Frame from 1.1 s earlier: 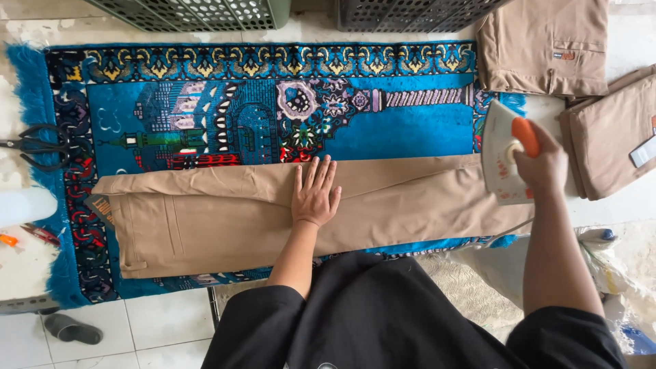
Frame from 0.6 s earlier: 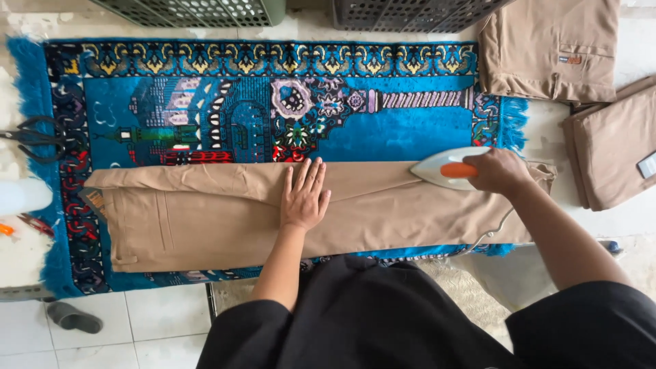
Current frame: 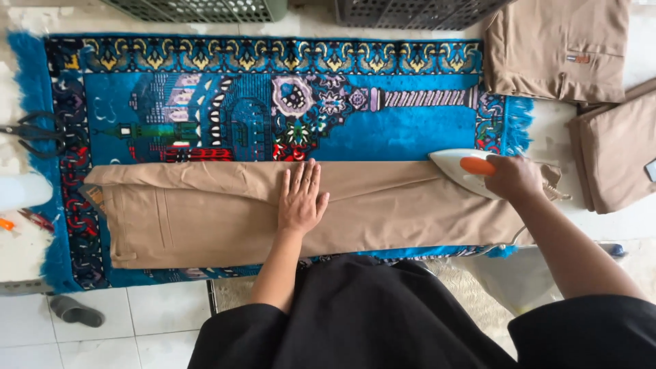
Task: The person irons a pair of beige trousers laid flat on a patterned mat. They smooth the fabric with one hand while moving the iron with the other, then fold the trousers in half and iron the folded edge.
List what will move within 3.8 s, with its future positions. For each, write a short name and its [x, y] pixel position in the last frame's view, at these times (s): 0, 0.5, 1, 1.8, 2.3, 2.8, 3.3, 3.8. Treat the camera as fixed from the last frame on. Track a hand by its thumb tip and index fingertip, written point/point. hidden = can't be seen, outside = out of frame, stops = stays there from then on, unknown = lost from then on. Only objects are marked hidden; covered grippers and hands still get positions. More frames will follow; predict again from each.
white iron with orange handle: [477, 172] [477, 173] [472, 170] [456, 180] [473, 156] [503, 154] [521, 156] [489, 150]
right hand: [495, 177]/[488, 170] [492, 180]/[485, 169] [479, 177]/[480, 159] [468, 182]/[468, 167] [490, 157]/[494, 148] [523, 155]/[529, 148] [536, 151]/[547, 150] [503, 154]/[507, 151]

